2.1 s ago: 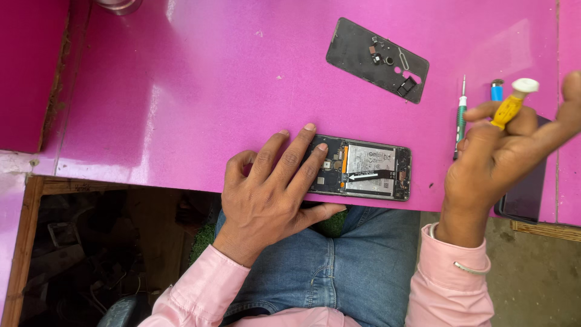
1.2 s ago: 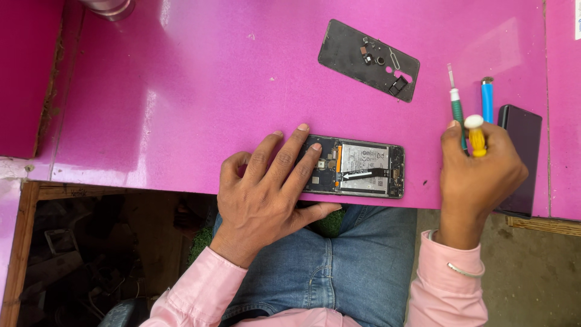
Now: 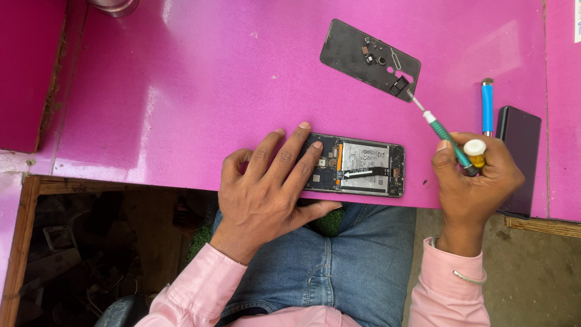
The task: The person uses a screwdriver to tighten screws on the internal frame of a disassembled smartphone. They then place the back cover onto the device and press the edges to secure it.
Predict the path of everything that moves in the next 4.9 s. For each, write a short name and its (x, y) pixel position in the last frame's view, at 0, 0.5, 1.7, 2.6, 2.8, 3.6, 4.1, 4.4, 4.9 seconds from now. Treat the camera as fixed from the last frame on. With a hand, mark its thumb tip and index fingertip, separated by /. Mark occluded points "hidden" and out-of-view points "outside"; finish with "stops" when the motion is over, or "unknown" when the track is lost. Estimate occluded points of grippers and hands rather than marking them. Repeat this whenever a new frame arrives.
yellow screwdriver with white cap: (476, 157) (503, 175) (449, 219) (412, 219) (412, 219) (499, 176) (488, 147) (475, 129) (473, 129)
green screwdriver: (440, 131) (460, 140) (393, 195) (360, 200) (360, 200) (463, 144) (446, 119) (433, 106) (431, 106)
left hand: (344, 203)/(312, 142) (345, 203)/(313, 142) (337, 204)/(289, 181) (336, 203)/(303, 173) (331, 197)/(310, 176) stops
right hand: (440, 143)/(453, 141) (461, 160)/(477, 155) (409, 203)/(417, 195) (372, 209)/(379, 199) (371, 209)/(380, 199) (466, 158)/(474, 161) (452, 129)/(462, 129) (440, 115)/(450, 114) (439, 115)/(448, 115)

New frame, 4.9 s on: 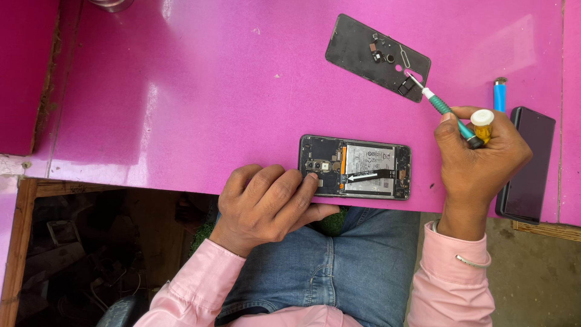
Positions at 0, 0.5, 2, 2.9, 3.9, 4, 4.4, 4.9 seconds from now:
yellow screwdriver with white cap: (482, 130) (481, 132) (421, 231) (489, 236) (487, 233) (487, 233) (494, 232) (494, 236)
green screwdriver: (439, 105) (439, 107) (368, 201) (442, 203) stops
left hand: (336, 201)/(312, 175) (337, 201)/(312, 174) (335, 203)/(300, 181) (333, 201)/(296, 181) (334, 202)/(295, 180) (334, 202)/(295, 180) (335, 200)/(308, 169) (336, 200)/(306, 169)
right hand: (447, 115)/(457, 114) (448, 120)/(453, 119) (378, 212)/(392, 199) (450, 214)/(458, 210) (446, 213)/(456, 209) (446, 213)/(455, 209) (445, 213)/(462, 205) (445, 216)/(461, 209)

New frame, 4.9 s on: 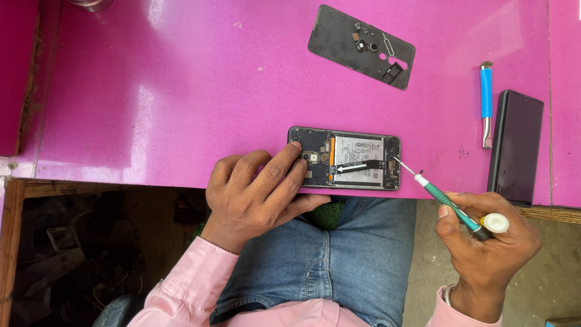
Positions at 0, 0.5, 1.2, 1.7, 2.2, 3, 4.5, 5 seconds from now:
yellow screwdriver with white cap: (488, 222) (491, 226) (540, 227) (520, 206) (508, 203) (502, 204) (459, 67) (458, 66)
green screwdriver: (438, 193) (440, 196) (479, 189) (456, 181) (446, 181) (443, 182) (409, 51) (408, 51)
left hand: (329, 193)/(298, 163) (329, 192)/(297, 162) (327, 191)/(295, 160) (335, 201)/(307, 159) (377, 213)/(380, 160) (369, 199)/(392, 153) (372, 196)/(393, 155) (371, 200)/(394, 156)
right hand: (439, 204)/(455, 197) (443, 207)/(457, 200) (477, 205)/(500, 201) (463, 197)/(480, 189) (452, 187)/(471, 184) (451, 193)/(466, 186) (407, 62)/(424, 50) (404, 61)/(421, 49)

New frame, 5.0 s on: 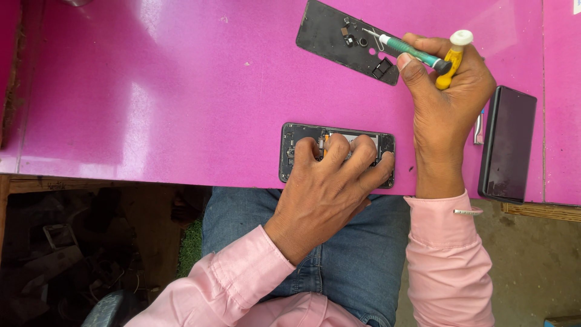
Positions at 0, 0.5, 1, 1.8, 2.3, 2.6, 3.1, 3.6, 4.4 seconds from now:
yellow screwdriver with white cap: (450, 62) (504, 124) (517, 163) (497, 177) (458, 168) (468, 171) (470, 188) (460, 189) (479, 192)
green screwdriver: (400, 46) (448, 93) (460, 126) (436, 146) (401, 150) (410, 149) (409, 174) (400, 176) (416, 175)
opened smartphone with exposed battery: (337, 155) (337, 155) (332, 155) (293, 145) stops
left hand: (364, 198)/(387, 152) (356, 212)/(382, 156) (358, 209)/(383, 152) (345, 181)/(345, 141) (344, 179)/(344, 133) (346, 181)/(341, 127) (347, 186)/(339, 128) (346, 189)/(344, 140) (343, 188)/(350, 151)
right hand: (397, 57)/(414, 45) (452, 105)/(474, 96) (461, 139)/(487, 136) (445, 158)/(467, 155) (409, 159)/(428, 154) (417, 159)/(440, 152) (420, 179)/(442, 173) (411, 179)/(430, 177) (428, 179)/(448, 178)

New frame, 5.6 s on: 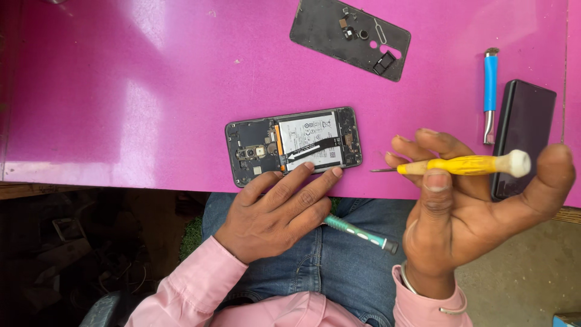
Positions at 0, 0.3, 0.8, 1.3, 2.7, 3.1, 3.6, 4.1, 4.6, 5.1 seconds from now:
yellow screwdriver with white cap: (458, 166) (443, 151) (420, 155) (413, 142) (434, 127) (426, 111) (418, 97) (409, 89) (404, 85) (410, 85)
green screwdriver: (345, 226) (347, 225) (345, 221) (334, 214) (343, 207) stops
opened smartphone with exposed battery: (293, 146) (294, 147) (294, 145) (291, 139) (298, 136) stops
left hand: (325, 205)/(324, 199) (328, 207)/(321, 202) (325, 209)/(320, 203) (319, 217)/(314, 205) (329, 212)/(317, 204) stops
right hand: (433, 176)/(527, 166) (422, 158)/(497, 148) (400, 152)/(467, 149) (392, 144)/(466, 137) (397, 138)/(484, 125) (389, 122)/(475, 105) (387, 109)/(467, 92) (385, 103)/(458, 78) (392, 107)/(457, 75) (382, 98)/(458, 64)

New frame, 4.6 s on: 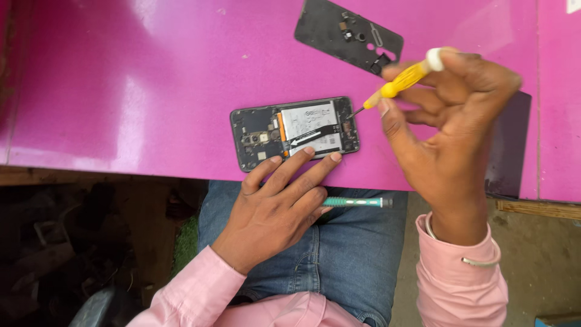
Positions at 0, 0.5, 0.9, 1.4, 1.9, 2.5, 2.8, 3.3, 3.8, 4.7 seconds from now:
yellow screwdriver with white cap: (399, 84) (405, 84) (413, 83) (408, 77) (309, 109) (314, 111) (313, 111) (304, 123) (289, 119) (295, 110)
green screwdriver: (339, 202) (340, 201) (341, 200) (343, 208) (351, 219) (351, 220) (353, 220) (354, 220) (349, 219) (350, 216)
opened smartphone with exposed battery: (294, 134) (296, 133) (297, 133) (305, 136) (316, 137) (317, 137) (317, 137) (318, 138) (317, 136) (316, 133)
left hand: (327, 208)/(315, 199) (327, 208)/(316, 198) (329, 208)/(318, 198) (333, 216)/(321, 206) (335, 224)/(329, 207) (336, 224)/(329, 208) (336, 224)/(333, 205) stops
right hand: (388, 105)/(449, 73) (378, 96)/(449, 64) (387, 99)/(468, 69) (381, 96)/(466, 64) (299, 129)/(343, 75) (303, 130)/(349, 80) (301, 130)/(345, 77) (302, 140)/(331, 95) (289, 144)/(302, 92) (285, 134)/(312, 80)

